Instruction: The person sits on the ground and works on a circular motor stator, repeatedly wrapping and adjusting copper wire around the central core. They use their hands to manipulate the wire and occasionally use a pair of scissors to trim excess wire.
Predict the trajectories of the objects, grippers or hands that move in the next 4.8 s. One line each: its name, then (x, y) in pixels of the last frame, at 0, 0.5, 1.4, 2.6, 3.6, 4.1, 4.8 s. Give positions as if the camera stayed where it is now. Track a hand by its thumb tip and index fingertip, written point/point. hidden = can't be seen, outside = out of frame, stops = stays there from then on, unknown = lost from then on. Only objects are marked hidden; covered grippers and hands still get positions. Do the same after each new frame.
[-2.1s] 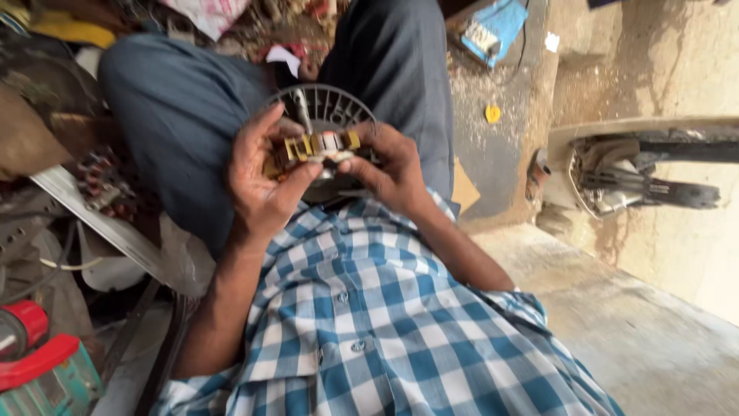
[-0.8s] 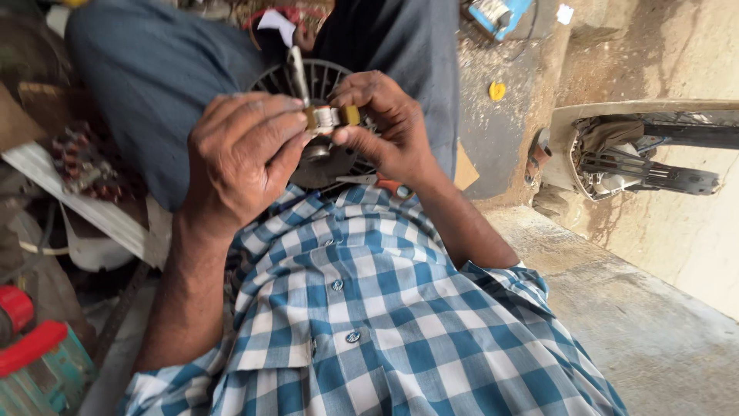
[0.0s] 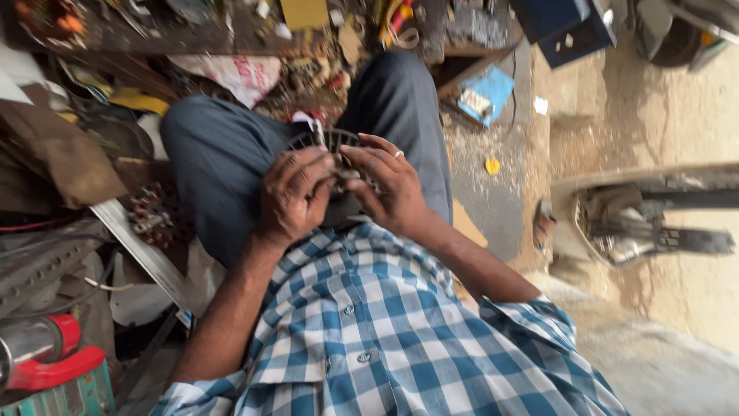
left hand: (330, 175)/(329, 158) (264, 147)/(255, 125) (334, 141)/(321, 142) (243, 160)/(220, 137) (262, 128)/(226, 106) (290, 136)/(276, 133) (283, 119)/(283, 123)
right hand: (348, 183)/(348, 149) (338, 169)/(325, 173) (371, 116)/(375, 110) (394, 166)/(407, 139) (343, 82)/(347, 63) (330, 85)/(323, 83) (322, 103)/(323, 101)

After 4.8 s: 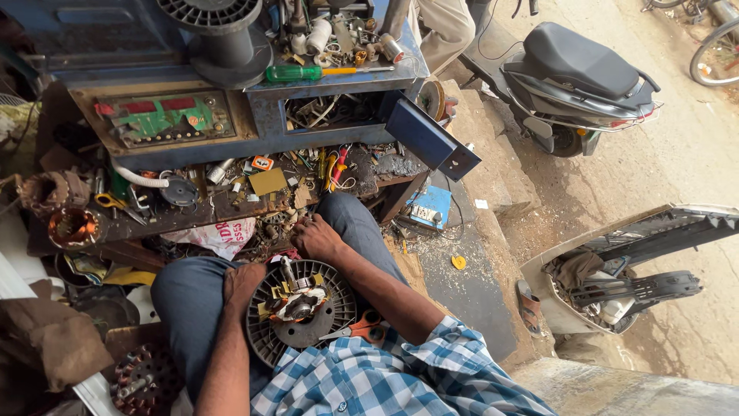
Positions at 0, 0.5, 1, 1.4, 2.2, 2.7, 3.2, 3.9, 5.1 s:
left hand: (264, 265)/(265, 268) (269, 267)/(266, 270) (272, 264)/(267, 266) (268, 268)/(267, 268) (286, 246)/(289, 219) (311, 247)/(295, 231) (282, 258)/(279, 264) (280, 260)/(280, 266) (298, 251)/(274, 219)
right hand: (294, 244)/(295, 242) (288, 250)/(294, 248) (285, 248)/(294, 247) (290, 253)/(295, 247) (276, 266)/(267, 263) (281, 273)/(272, 267) (285, 259)/(278, 233) (290, 256)/(290, 246) (269, 253)/(255, 221)

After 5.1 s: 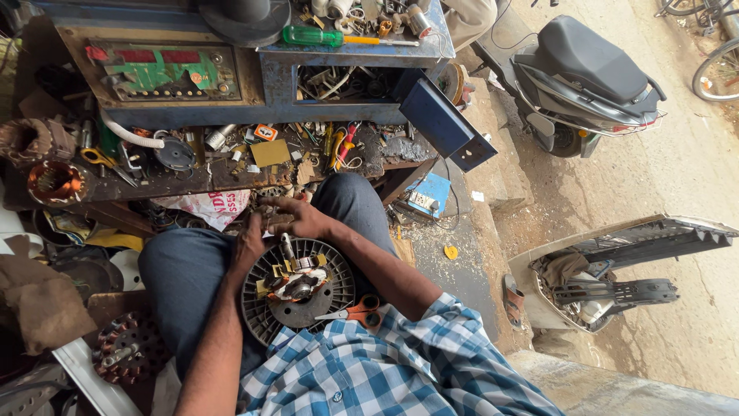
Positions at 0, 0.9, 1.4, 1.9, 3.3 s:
left hand: (293, 230)/(270, 194) (302, 221)/(294, 202) (292, 217)/(286, 210) (279, 218)/(274, 224) (306, 285)/(299, 276)
right hand: (264, 229)/(251, 195) (285, 190)/(245, 200) (277, 211)/(235, 206) (263, 221)/(261, 193) (302, 259)/(294, 267)

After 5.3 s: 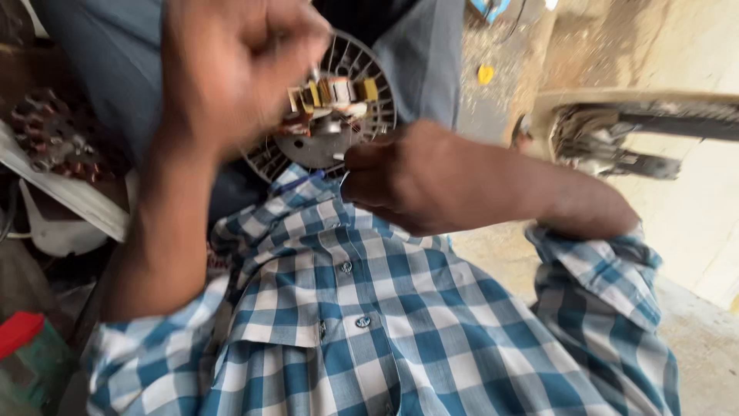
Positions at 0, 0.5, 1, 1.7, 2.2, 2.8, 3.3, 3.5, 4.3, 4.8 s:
motor stator with copper windings and shaft: (323, 101) (323, 101) (323, 101) (323, 101) (323, 101) (323, 101) (323, 101) (323, 101) (331, 93) (343, 89)
left hand: (347, 56)/(348, 43) (363, 51)/(355, 36) (362, 45)/(340, 27) (347, 43)/(341, 35) (365, 34)/(352, 21) (362, 35)/(344, 26) (336, 77)/(324, 77) (367, 36)/(353, 25) (359, 130)/(352, 112) (332, 90)/(329, 61)
right hand: (372, 167)/(367, 162) (401, 104)/(390, 98) (399, 11)/outside (379, 122)/(376, 122) (396, 9)/outside outside outside (392, 99)/(386, 97) (365, 82)/(356, 72) (393, 30)/outside

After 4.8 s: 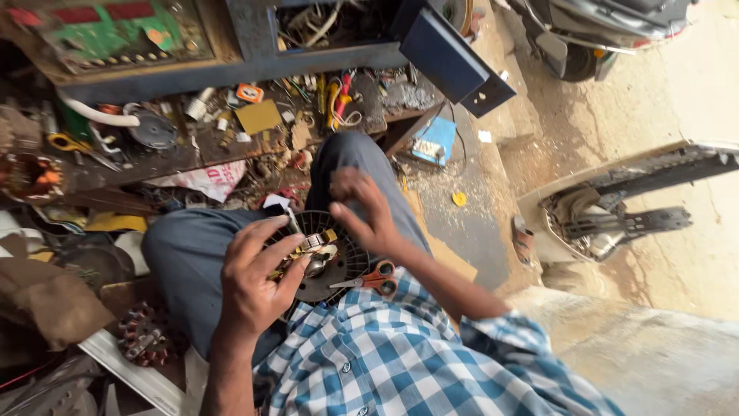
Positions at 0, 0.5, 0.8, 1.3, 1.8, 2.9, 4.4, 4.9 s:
left hand: (300, 253)/(292, 238) (298, 246)/(296, 237) (300, 244)/(300, 231) (288, 271)/(276, 253) (284, 256)/(265, 218) (289, 266)/(280, 265) (229, 268)/(212, 259) (230, 267)/(213, 259)
right hand: (336, 208)/(337, 188) (318, 248)/(315, 227) (318, 243)/(314, 225) (359, 213)/(367, 184) (359, 212)/(363, 190) stops

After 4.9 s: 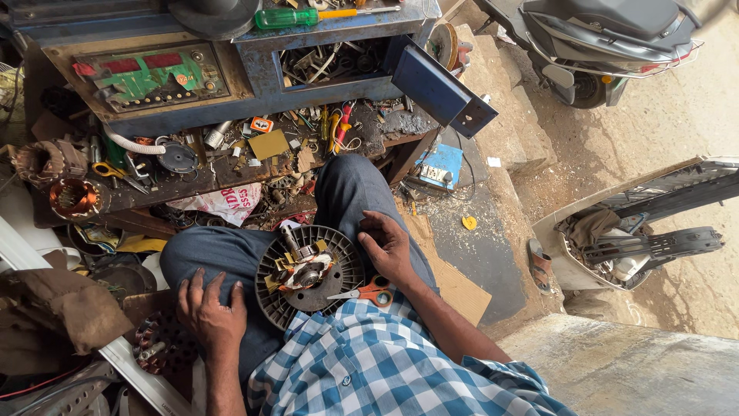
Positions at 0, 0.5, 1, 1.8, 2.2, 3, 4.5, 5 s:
left hand: (240, 286)/(225, 278) (239, 286)/(225, 277) (240, 284)/(222, 273) (228, 234)/(202, 221) (234, 234)/(219, 230) (266, 234)/(269, 241) (245, 244)/(229, 238) (254, 280)/(211, 264)
right hand: (362, 236)/(364, 215) (362, 235)/(364, 215) (369, 228)/(371, 209) (356, 219)/(356, 205) (357, 220)/(356, 206) (359, 221)/(359, 208) (341, 215)/(343, 183) (320, 202)/(321, 175)

